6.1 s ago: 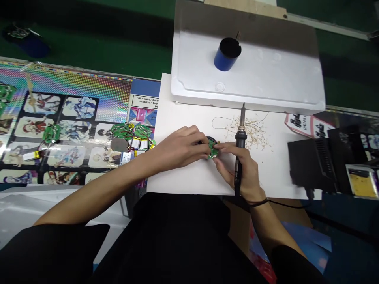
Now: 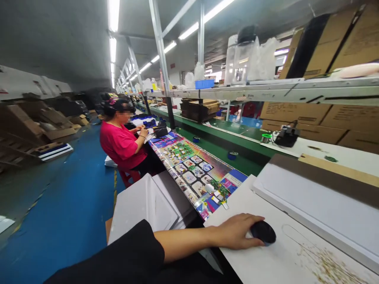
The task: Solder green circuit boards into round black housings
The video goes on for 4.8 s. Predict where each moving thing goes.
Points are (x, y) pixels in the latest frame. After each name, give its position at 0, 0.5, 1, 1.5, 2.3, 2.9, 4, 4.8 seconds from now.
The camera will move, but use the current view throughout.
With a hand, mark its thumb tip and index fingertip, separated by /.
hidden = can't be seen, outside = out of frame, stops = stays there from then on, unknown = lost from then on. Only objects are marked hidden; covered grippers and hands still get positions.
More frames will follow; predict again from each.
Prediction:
black soldering iron: hidden hidden hidden outside (347, 266) (350, 280) (299, 256) (310, 259)
round black and blue housing: (263, 232) (270, 231) (270, 231) (270, 231) (270, 231) (270, 238) (272, 239) (277, 237)
green circuit board: hidden hidden (222, 189) (253, 182) (302, 237) (310, 251) (273, 236) (276, 233)
left hand: (271, 253)/(266, 219) (234, 188)/(236, 188) (223, 192)/(225, 188) (256, 185)/(253, 180) (276, 222)/(275, 214) (265, 242)/(292, 237) (279, 227)/(272, 225) (280, 228)/(275, 230)

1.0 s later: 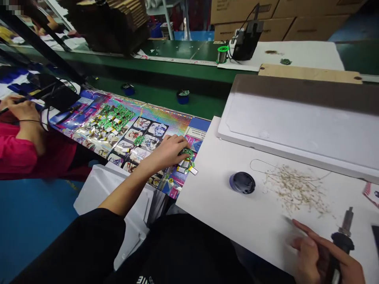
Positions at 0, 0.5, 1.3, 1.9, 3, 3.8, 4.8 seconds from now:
black soldering iron: hidden (359, 267) (337, 212) (323, 208) (274, 203) (287, 204) (289, 196)
green circuit board: (186, 151) (220, 135) (282, 187) (284, 190) (248, 190) (251, 186) (249, 186)
left hand: (188, 154)/(189, 148) (224, 140)/(219, 131) (253, 180)/(248, 165) (240, 195)/(264, 180) (253, 179)/(244, 176) (257, 182)/(248, 180) (259, 185)/(248, 182)

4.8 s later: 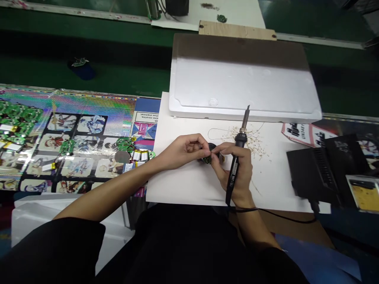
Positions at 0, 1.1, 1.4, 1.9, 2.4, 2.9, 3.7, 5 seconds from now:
black soldering iron: (237, 154) (276, 169) (270, 175) (262, 174) (258, 171) (258, 172) (269, 175) (238, 156)
green circuit board: (207, 157) (212, 155) (212, 155) (212, 154) (213, 154) (213, 154) (212, 154) (215, 152)
left hand: (214, 154)/(207, 153) (202, 157)/(204, 160) (201, 157)/(204, 160) (201, 157)/(204, 160) (201, 157)/(204, 160) (201, 156)/(204, 160) (200, 157)/(204, 161) (211, 156)/(211, 159)
right hand: (213, 155)/(222, 154) (267, 165)/(267, 158) (259, 171)/(257, 165) (246, 170)/(245, 165) (244, 169)/(243, 164) (242, 169)/(243, 164) (257, 168)/(258, 163) (218, 163)/(221, 151)

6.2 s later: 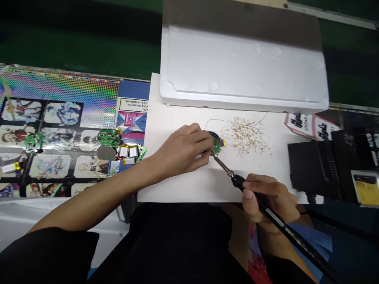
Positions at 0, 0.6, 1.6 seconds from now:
black soldering iron: (261, 204) (260, 208) (287, 186)
right hand: (242, 185)/(244, 184) (238, 185)/(239, 190) (273, 175)/(285, 173)

